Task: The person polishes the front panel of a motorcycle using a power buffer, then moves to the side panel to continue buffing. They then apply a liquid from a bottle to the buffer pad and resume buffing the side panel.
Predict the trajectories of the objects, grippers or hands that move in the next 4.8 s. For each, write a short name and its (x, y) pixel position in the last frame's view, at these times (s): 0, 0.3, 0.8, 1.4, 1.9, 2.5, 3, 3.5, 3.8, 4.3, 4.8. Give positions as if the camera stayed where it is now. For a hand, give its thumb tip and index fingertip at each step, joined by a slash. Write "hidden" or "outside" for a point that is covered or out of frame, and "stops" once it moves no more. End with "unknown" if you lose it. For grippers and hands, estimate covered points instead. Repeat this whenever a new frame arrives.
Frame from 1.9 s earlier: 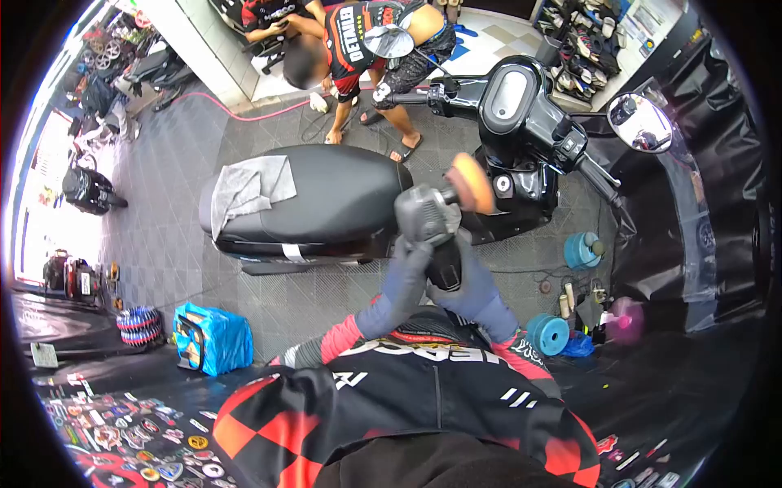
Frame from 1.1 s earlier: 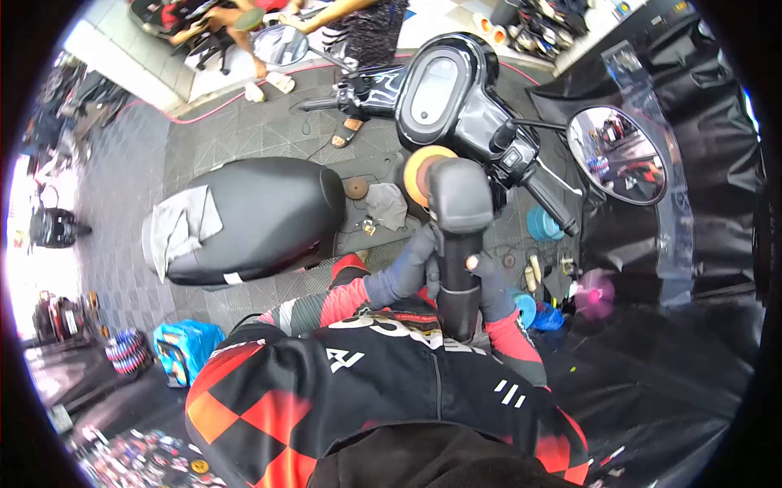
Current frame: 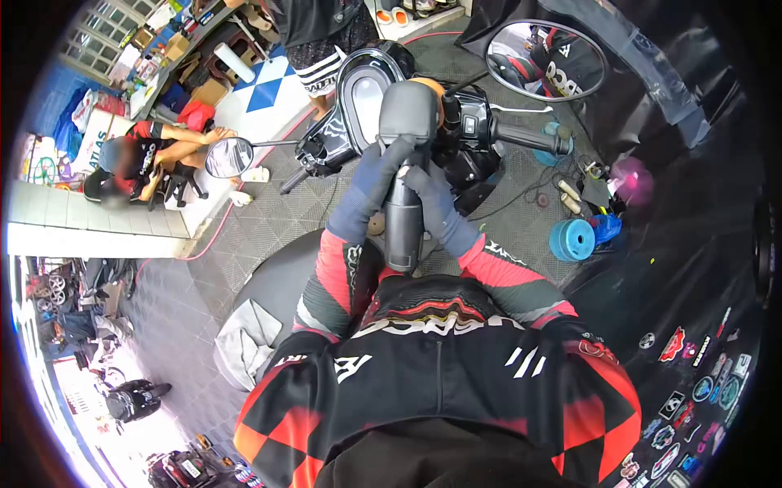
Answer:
black power buffer with orange pad: (407, 159) (403, 164) (458, 196) (490, 164) (431, 181) (416, 113) (403, 146) (471, 199) (472, 194) (407, 151) (416, 166)
left hand: (403, 133)/(409, 137) (403, 150)/(410, 147) (449, 188)/(462, 176) (488, 141)/(496, 143) (424, 172)/(434, 167) (404, 98)/(423, 94) (392, 134)/(407, 127) (453, 194)/(475, 178) (457, 191)/(477, 182) (399, 140)/(409, 132) (416, 155)/(415, 145)
right hand: (403, 168)/(395, 154) (407, 178)/(398, 160) (469, 220)/(455, 195) (500, 177)/(485, 160) (440, 199)/(426, 181) (397, 136)/(413, 109) (406, 169)/(399, 151) (485, 221)/(471, 194) (485, 219)/(473, 191) (404, 173)/(400, 147) (421, 178)/(404, 169)

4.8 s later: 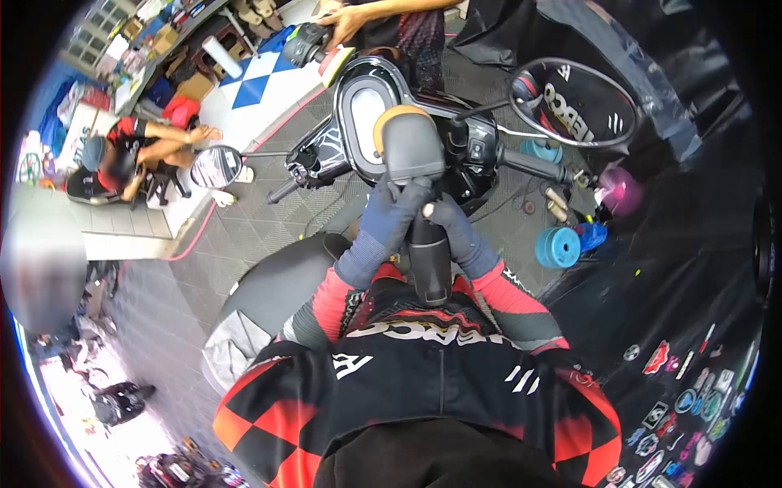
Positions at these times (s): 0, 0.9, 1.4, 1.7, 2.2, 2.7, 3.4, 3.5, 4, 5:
black power buffer with orange pad: (420, 189) (359, 95) (323, 161) (351, 100) (369, 105) (327, 135) (393, 109) (369, 98) (342, 143) (335, 152)
left hand: (422, 179)/(418, 165) (323, 64)/(370, 88) (281, 166)/(333, 156) (307, 89)/(356, 79) (341, 65)/(386, 99) (278, 133)/(335, 113) (377, 65)/(403, 102) (339, 55)/(376, 82) (302, 131)/(351, 111) (286, 142)/(333, 109)
right hand: (426, 203)/(406, 190) (345, 58)/(327, 99) (294, 131)/(323, 165) (325, 78)/(335, 116) (374, 62)/(343, 91) (303, 104)/(323, 142) (409, 70)/(364, 89) (377, 56)/(346, 84) (302, 112)/(327, 147) (298, 115)/(324, 149)

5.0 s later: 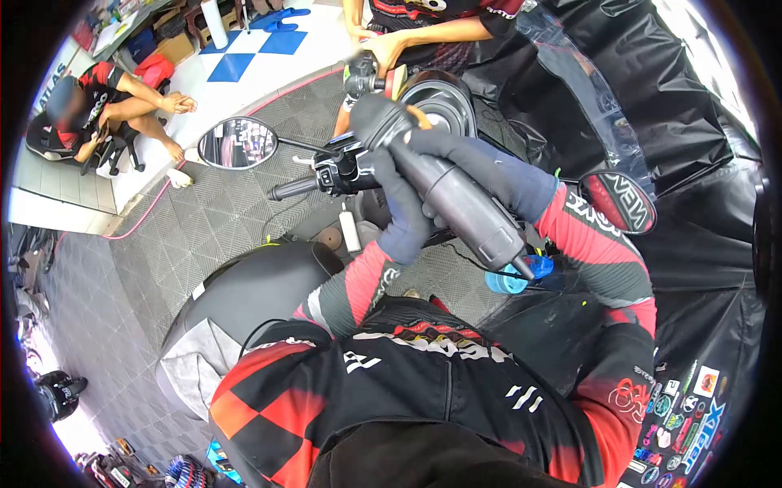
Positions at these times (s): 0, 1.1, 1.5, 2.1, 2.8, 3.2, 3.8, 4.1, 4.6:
black power buffer with orange pad: (428, 173) (431, 159) (487, 149) (449, 151) (407, 209) (397, 216) (402, 235) (356, 242) (323, 217)
left hand: (367, 143)/(415, 123) (381, 123)/(429, 127) (473, 92)/(486, 110) (414, 100)/(445, 111) (375, 185)/(399, 169) (367, 196)/(392, 179) (372, 227)/(387, 198) (335, 238)/(349, 209) (297, 206)/(320, 186)
right hand: (420, 126)/(417, 167) (434, 112)/(417, 152) (507, 117)/(462, 139) (472, 108)/(437, 139) (402, 191)/(398, 210) (391, 200)/(387, 217) (410, 223)/(401, 243) (361, 238)/(355, 243) (326, 217)/(317, 213)

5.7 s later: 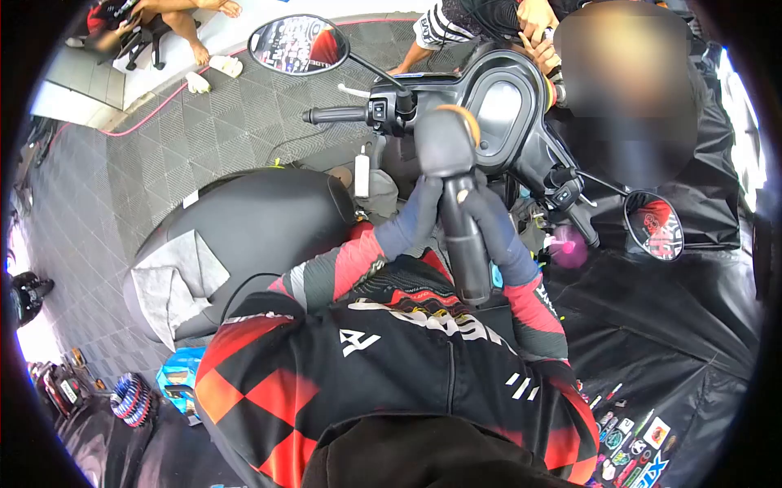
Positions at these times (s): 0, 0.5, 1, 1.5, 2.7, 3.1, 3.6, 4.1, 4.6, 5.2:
black power buffer with orange pad: (455, 193) (455, 110) (471, 116) (428, 193) (438, 173) (412, 184) (425, 196) (419, 190) (402, 192) (427, 200)
left hand: (435, 174)/(462, 159) (432, 87)/(440, 75) (442, 91)/(452, 89) (406, 180)/(421, 163) (450, 194)/(436, 144) (433, 204)/(420, 176) (440, 220)/(431, 186) (424, 219)/(427, 186) (408, 208)/(401, 186) (427, 222)/(430, 200)
right hand: (464, 194)/(450, 181) (463, 92)/(444, 123) (478, 91)/(458, 125) (439, 184)/(426, 201) (453, 189)/(428, 169) (431, 200)/(405, 184) (432, 222)/(416, 207) (425, 225)/(434, 184) (412, 220)/(420, 180) (429, 232)/(445, 200)

